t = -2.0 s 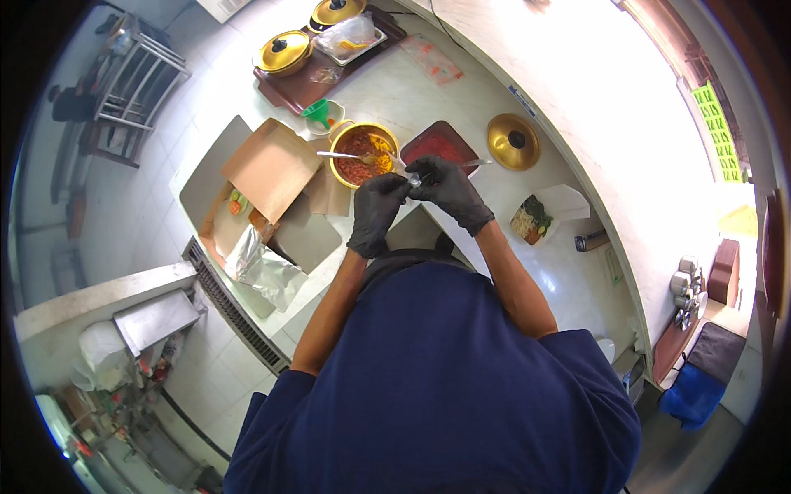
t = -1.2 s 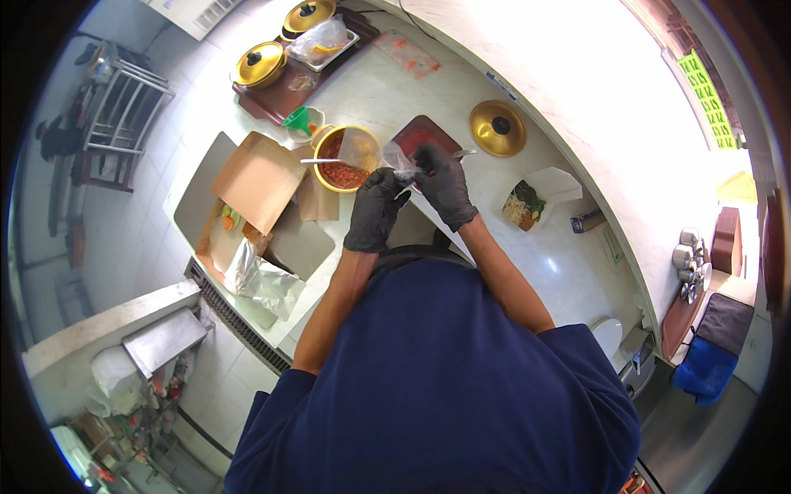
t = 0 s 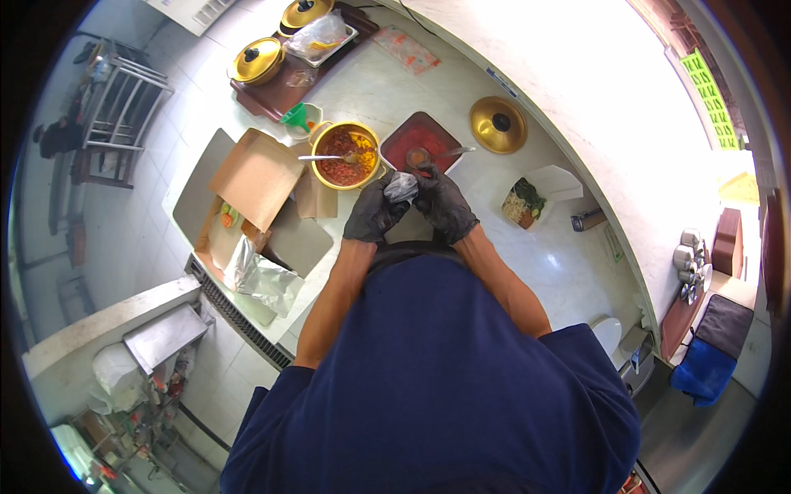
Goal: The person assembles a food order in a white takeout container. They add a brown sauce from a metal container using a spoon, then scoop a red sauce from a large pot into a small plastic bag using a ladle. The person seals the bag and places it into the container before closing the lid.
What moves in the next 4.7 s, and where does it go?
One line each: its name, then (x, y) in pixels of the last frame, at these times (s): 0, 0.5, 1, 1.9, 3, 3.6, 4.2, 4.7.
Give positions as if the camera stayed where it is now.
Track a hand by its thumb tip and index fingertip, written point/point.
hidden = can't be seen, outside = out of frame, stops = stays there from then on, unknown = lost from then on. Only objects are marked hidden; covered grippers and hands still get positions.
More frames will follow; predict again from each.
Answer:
small clear plastic bag: (400, 188) (415, 186) (419, 185) (420, 178) (418, 174) (415, 179) (424, 180) (419, 185)
left hand: (390, 170)/(403, 174) (404, 187)/(402, 186) (419, 183)/(416, 190) (410, 184)/(403, 166) (376, 176)/(371, 172) (406, 177)/(398, 176) (421, 197)/(416, 188) (417, 183)/(418, 173)
right hand: (418, 171)/(414, 167) (425, 176)/(423, 164) (427, 186)/(421, 181) (452, 187)/(446, 171) (439, 180)/(438, 176) (438, 190)/(425, 183) (434, 178)/(431, 160) (435, 185)/(431, 173)

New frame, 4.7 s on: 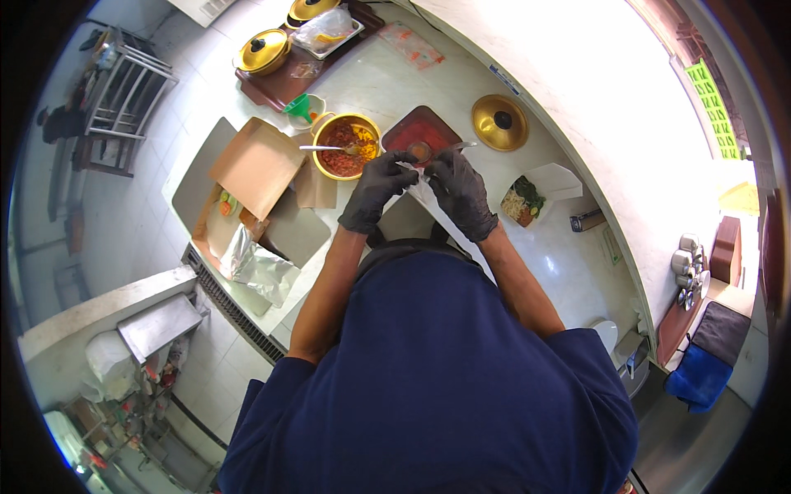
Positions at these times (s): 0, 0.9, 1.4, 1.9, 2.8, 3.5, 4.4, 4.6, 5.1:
small clear plastic bag: (418, 177) (371, 178) (365, 183) (370, 181) (376, 182) (399, 149) (433, 146) (432, 145) (439, 139)
metal ladle: (436, 151) (433, 151) (427, 145) (423, 140) (435, 159) (456, 126) (449, 132) (449, 131) (457, 127)
left hand: (416, 175)/(417, 165) (383, 185)/(370, 164) (378, 188)/(361, 170) (379, 185)/(363, 167) (386, 186)/(370, 169) (408, 153)/(391, 140) (438, 155)/(430, 132) (434, 152)/(425, 132) (444, 146)/(433, 127)
right hand: (434, 177)/(430, 164) (460, 148)/(471, 141) (438, 139)/(442, 137) (431, 124)/(433, 127) (446, 159)/(442, 156) (494, 113)/(487, 118) (449, 90)/(453, 103) (449, 93)/(454, 105) (437, 72)/(451, 86)

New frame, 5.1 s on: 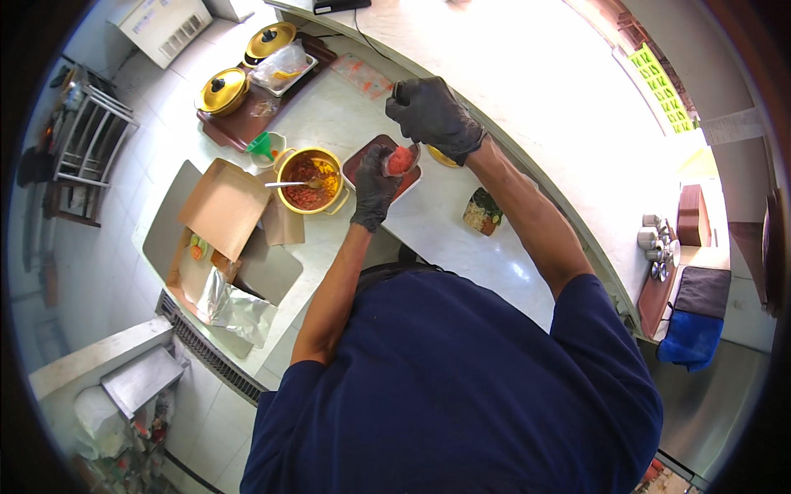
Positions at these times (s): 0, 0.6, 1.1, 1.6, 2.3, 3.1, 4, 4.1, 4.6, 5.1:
small clear plastic bag: (397, 163) (375, 159) (372, 159) (380, 162) (380, 152) (392, 171) (390, 180) (382, 178) (391, 173) (372, 172)
metal ladle: (414, 148) (433, 154) (400, 176) (395, 181) (395, 181) hidden hidden hidden hidden hidden
left hand: (402, 169)/(389, 152) (391, 166)/(375, 150) (389, 164)/(373, 150) (400, 165)/(382, 149) (385, 179)/(365, 150) (363, 164)/(369, 166) (377, 169)/(371, 160) (358, 162)/(359, 156) (371, 167)/(385, 160) (354, 169)/(369, 163)
right hand: (391, 99)/(404, 111) (450, 115)/(448, 128) (413, 156)/(423, 144) (393, 159)/(399, 159) (395, 143)/(399, 142) (402, 157)/(404, 151) (402, 169)/(403, 164) (396, 167)/(398, 162) (408, 163)/(394, 149) (402, 183)/(401, 162)

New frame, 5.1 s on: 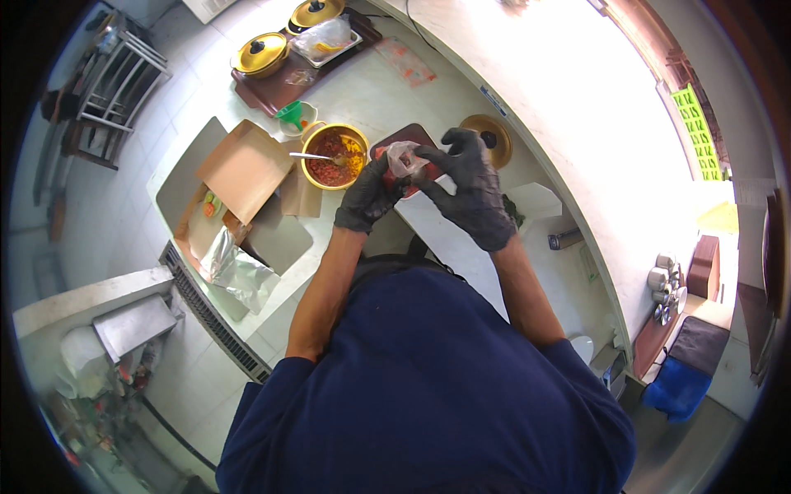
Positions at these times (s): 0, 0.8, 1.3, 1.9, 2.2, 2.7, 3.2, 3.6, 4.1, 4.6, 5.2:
small clear plastic bag: (402, 159) (341, 192) (369, 188) (378, 180) (364, 178) (396, 150) (405, 146) (411, 137) (407, 129) (356, 156) (361, 159)
metal ladle: hidden (426, 168) (411, 165) (406, 171) (418, 163) (447, 129) (441, 143) (450, 134) (462, 120) (417, 158) (398, 172)
left hand: (383, 153)/(400, 150) (313, 181)/(335, 178) (343, 173)/(370, 173) (341, 168)/(373, 170) (341, 168)/(362, 164) (373, 145)/(388, 143) (380, 134)/(401, 137) (385, 125)/(408, 127) (375, 121)/(404, 122) (331, 151)/(358, 147) (341, 148)/(361, 151)
right hand: (431, 176)/(434, 155) (439, 160)/(439, 162) (418, 160)/(419, 154) (409, 174)/(409, 168) (446, 167)/(437, 165) (481, 149)/(474, 141) (452, 190)/(454, 162) (455, 192)/(458, 164) (474, 180)/(477, 154) (415, 175)/(414, 163) (409, 175)/(406, 167)

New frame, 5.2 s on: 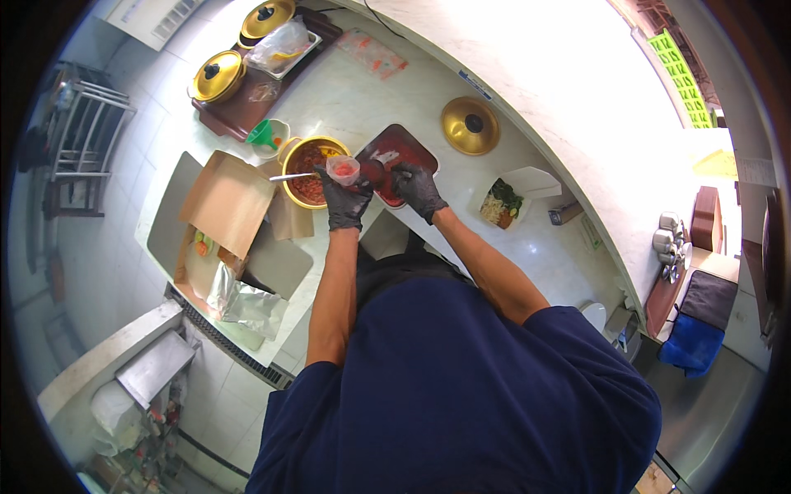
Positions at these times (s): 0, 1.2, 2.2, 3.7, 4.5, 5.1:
small clear plastic bag: (344, 170) (386, 135) (349, 144) (377, 138) (382, 130) (363, 95)
metal ladle: (384, 174) (438, 139) (431, 152) (446, 127) (424, 134) (430, 161)
left hand: (321, 163)/(342, 162) (362, 129)/(385, 124) (323, 144)/(357, 134) (351, 135)/(374, 131) (353, 123)/(383, 118) (318, 107)/(354, 89)
right hand: (396, 176)/(392, 168) (459, 171)/(456, 149) (446, 170)/(442, 154) (491, 128)/(477, 123) (454, 179)/(448, 153) (448, 172)/(441, 163)

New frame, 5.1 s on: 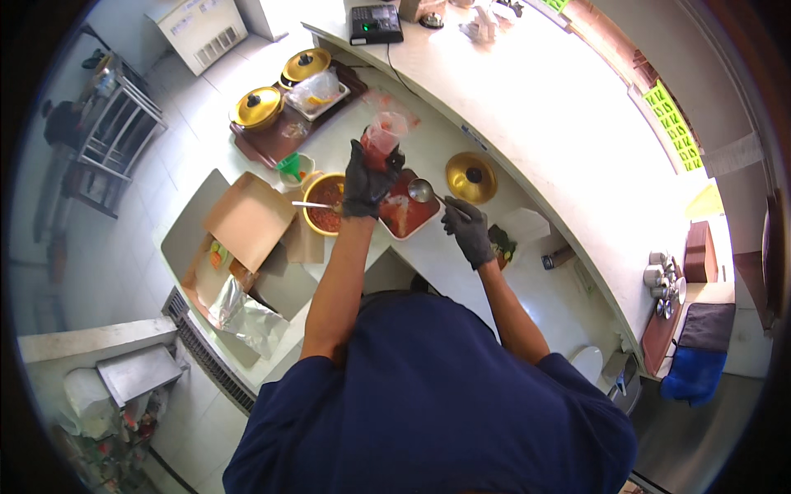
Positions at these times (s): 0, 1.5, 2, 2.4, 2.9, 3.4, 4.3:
small clear plastic bag: (383, 136) (390, 167) (368, 178) (323, 221) (305, 250) (313, 231) (288, 246)
metal ladle: (434, 198) (424, 150) (425, 208) (404, 209) (404, 209) hidden hidden
gold pot lid with black knob: (471, 178) (471, 178) (471, 178) (467, 172) (445, 163) (402, 198) (363, 135)
rectangular metal container of red sauce: (405, 204) (405, 204) (405, 204) (405, 204) (405, 204) (405, 204) (355, 142)
left hand: (347, 140)/(376, 131) (360, 161)/(391, 159) (338, 172)/(370, 168) (294, 220)/(326, 209) (279, 245)/(304, 234) (284, 224)/(313, 217) (252, 245)/(280, 228)
right hand: (449, 210)/(443, 203) (450, 190)/(444, 168) (441, 206)/(437, 206) (465, 182)/(466, 176) (450, 166)/(448, 164) (402, 205)/(406, 197) (383, 142)/(383, 140)

